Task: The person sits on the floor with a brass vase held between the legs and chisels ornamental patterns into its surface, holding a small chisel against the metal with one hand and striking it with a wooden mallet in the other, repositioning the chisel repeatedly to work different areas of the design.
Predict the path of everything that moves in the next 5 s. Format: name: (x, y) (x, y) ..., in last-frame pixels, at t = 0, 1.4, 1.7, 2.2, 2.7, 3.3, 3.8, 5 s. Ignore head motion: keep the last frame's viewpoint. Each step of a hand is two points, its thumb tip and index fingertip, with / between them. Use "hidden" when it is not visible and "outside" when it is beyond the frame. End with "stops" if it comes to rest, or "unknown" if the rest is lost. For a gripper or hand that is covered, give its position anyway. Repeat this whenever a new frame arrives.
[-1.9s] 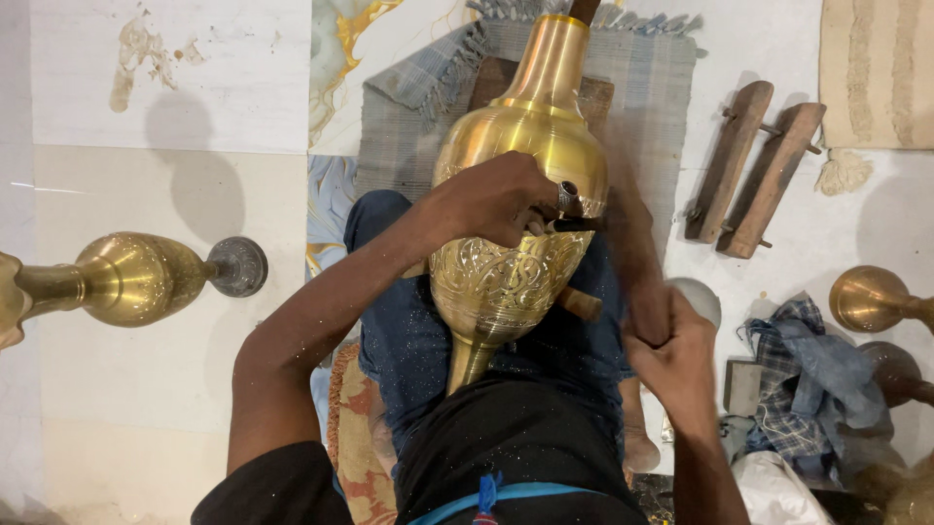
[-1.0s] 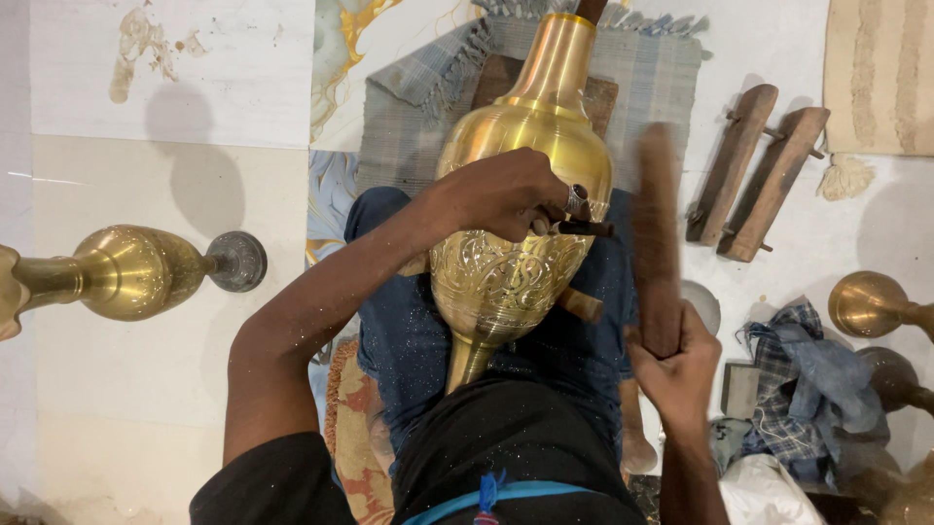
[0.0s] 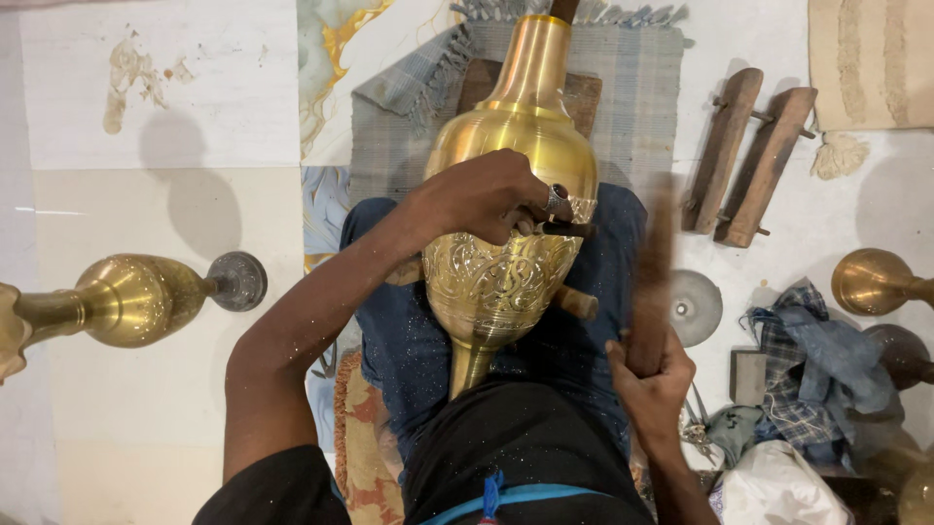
wooden mallet stick: (652, 277) (627, 277) (645, 277) (615, 287) (635, 294) (614, 277) (624, 248) (597, 220)
small dark chisel: (562, 229) (559, 230) (558, 231) (554, 229) (555, 232) (555, 226) (557, 220) (547, 215)
left hand: (525, 225)/(552, 215) (505, 219)/(558, 217) (513, 218)/(543, 217) (508, 217)/(540, 215) (506, 218)/(562, 219) (500, 215)/(560, 211) stops
right hand: (612, 344)/(630, 331) (602, 347)/(627, 314) (612, 344)/(630, 327) (609, 361)/(630, 341) (611, 353)/(631, 346) (609, 358)/(625, 342) (623, 340)/(642, 325) (616, 320)/(632, 303)

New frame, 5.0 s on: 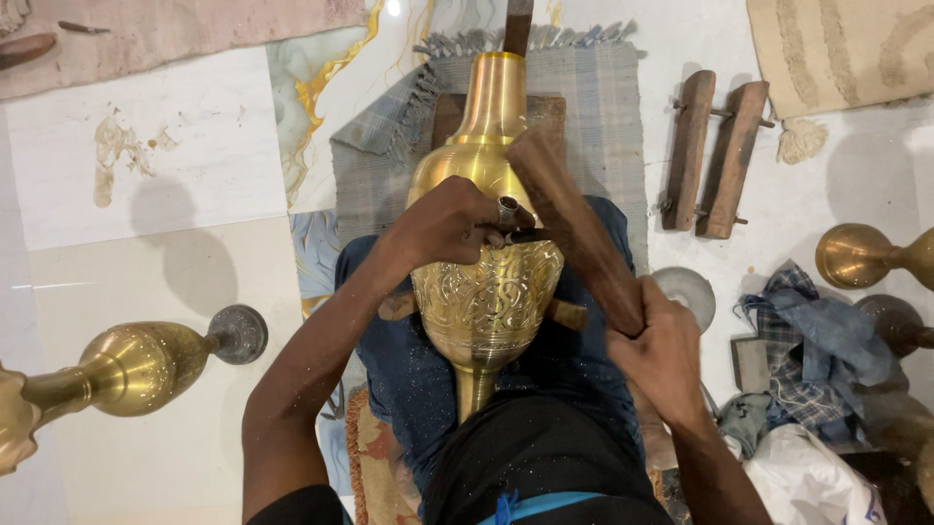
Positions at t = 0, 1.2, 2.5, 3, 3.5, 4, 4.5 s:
wooden mallet stick: (576, 233) (581, 248) (586, 233) (496, 186) (460, 117) (482, 172) (492, 176)
small dark chisel: (527, 236) (516, 237) (496, 222) (494, 234) (494, 224) stops
left hand: (480, 245)/(530, 221) (468, 235)/(521, 221) (482, 240)/(497, 216) stops
right hand: (609, 328)/(622, 309) (604, 340)/(617, 321) (605, 328)/(618, 294) (633, 249)/(613, 208) (606, 230)/(615, 201) (630, 239)/(619, 213) (625, 242)/(611, 204)

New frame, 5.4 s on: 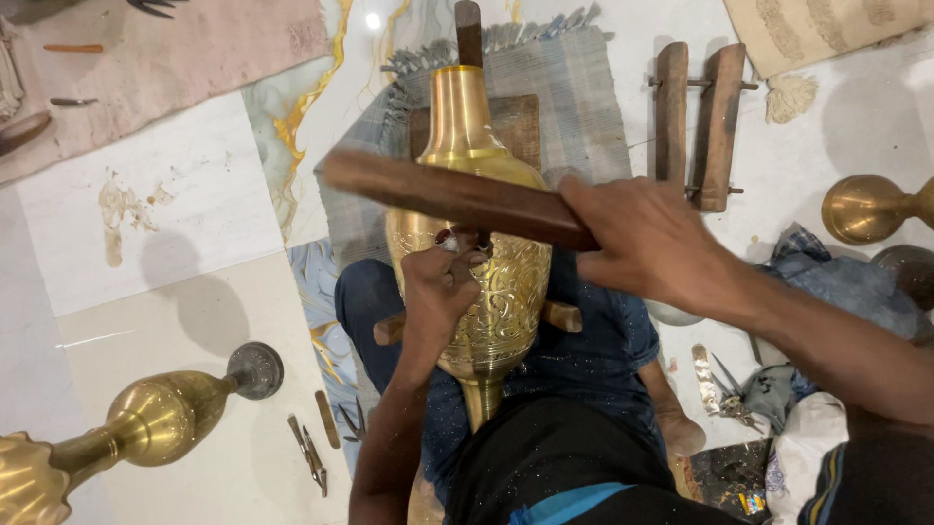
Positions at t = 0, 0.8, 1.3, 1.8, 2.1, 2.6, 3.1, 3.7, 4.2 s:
wooden mallet stick: (460, 200) (618, 300) (615, 296) (634, 288) (632, 274) (602, 213) (622, 159) (564, 187) (564, 185)
small dark chisel: (480, 241) (322, 294) (311, 331) (497, 217) (504, 232) (508, 237) (519, 236) stops
left hand: (463, 265)/(472, 244) (348, 288)/(326, 278) (341, 321)/(318, 311) (479, 242)/(491, 208) (467, 258)/(492, 222) (480, 263)/(502, 228) (488, 261)/(503, 235) (496, 254)/(514, 224) (489, 259)/(513, 236)
right hand: (595, 247)/(579, 224) (590, 361)/(597, 353) (586, 349)/(589, 338) (608, 365)/(621, 356) (611, 365)/(626, 352) (620, 322)/(634, 302) (637, 291)/(655, 264) (633, 287)/(646, 262) (620, 291)/(632, 268)

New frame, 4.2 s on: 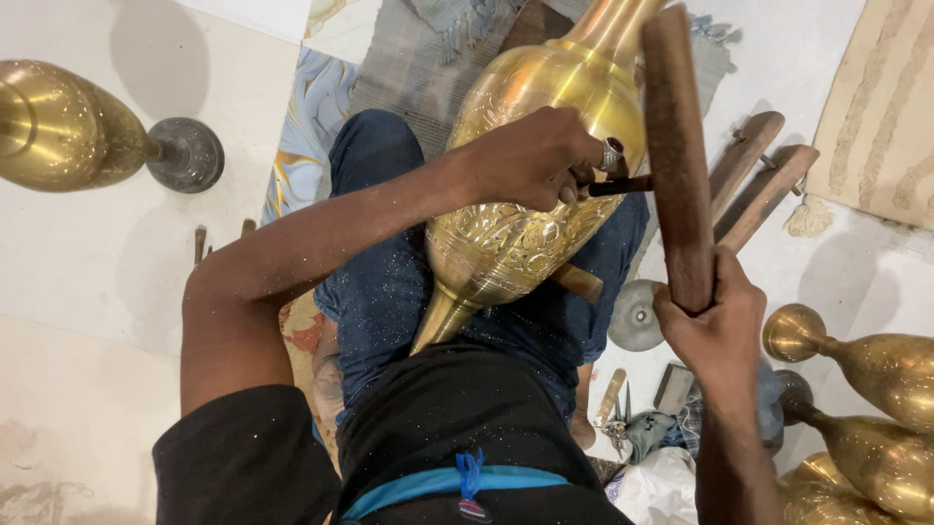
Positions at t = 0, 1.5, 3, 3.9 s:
wooden mallet stick: (679, 160) (754, 163) (725, 243) (711, 242)
right hand: (658, 286)/(684, 272) (656, 298)/(679, 281) (639, 322)/(661, 309) (621, 333)/(643, 318)

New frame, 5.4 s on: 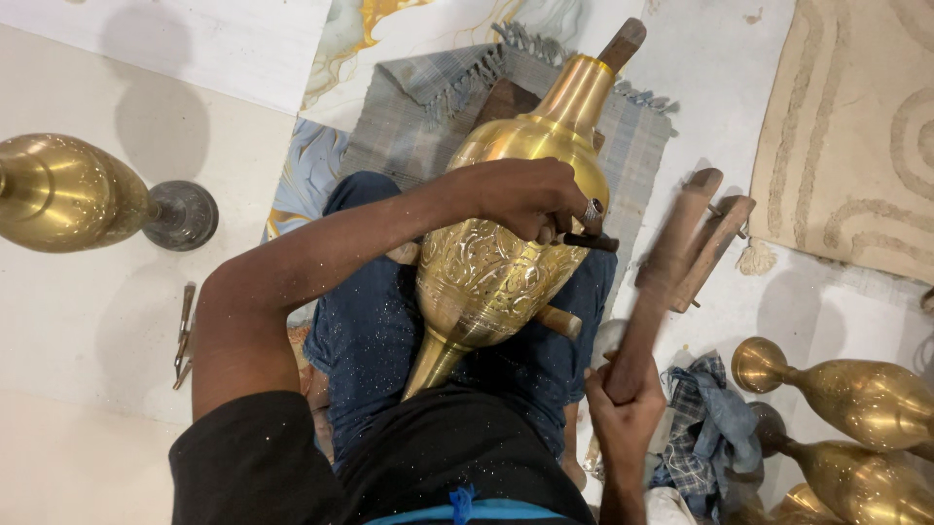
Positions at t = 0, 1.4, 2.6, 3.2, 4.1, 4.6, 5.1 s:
wooden mallet stick: (661, 286) (663, 290) (609, 262) (600, 239) (633, 192) (622, 169) (581, 173)
small dark chisel: (587, 241) (580, 241) (567, 233) (558, 230) (561, 213) (560, 208) (549, 203)
left hand: (551, 236)/(594, 234) (547, 236)/(581, 234) (523, 225)/(574, 223) (515, 213)/(553, 218) (511, 210)/(562, 201) (511, 214)/(561, 201) (504, 211)/(547, 197)
right hand: (586, 373)/(607, 357) (580, 357)/(602, 347) (587, 351)/(612, 333) (600, 339)/(622, 323) (621, 312)/(643, 292) (632, 301)/(651, 280) (635, 289)/(649, 269)

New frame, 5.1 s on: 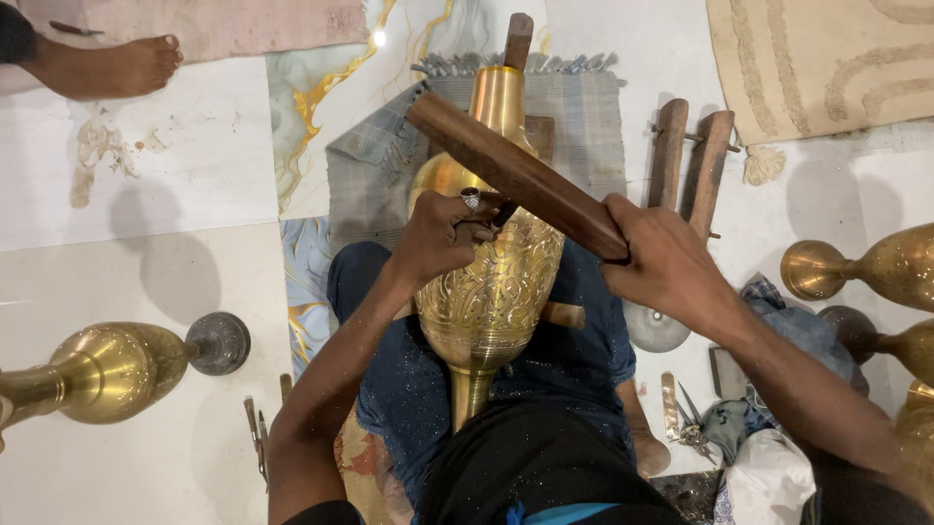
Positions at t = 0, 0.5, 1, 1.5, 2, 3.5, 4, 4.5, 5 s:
wooden mallet stick: (518, 178) (511, 164) (508, 131) (501, 114) (511, 94) (446, 159) (446, 162) (431, 131) (442, 164)
small dark chisel: (504, 214) (498, 209) (497, 204) (491, 205) (484, 202) (469, 203) stops
left hand: (466, 238)/(499, 210) (465, 229)/(497, 203) (464, 226)/(496, 197) (461, 232)/(490, 203) (457, 225)/(483, 203) (460, 222)/(474, 190) (461, 221)/(472, 198) (459, 225)/(470, 197) (457, 226)/(464, 189)
right hand: (613, 263)/(618, 239) (607, 250)/(611, 224) (604, 238)/(610, 210) (593, 241)/(595, 213) (587, 228)/(593, 201) (565, 210)/(558, 184) (565, 202)/(553, 172) stops

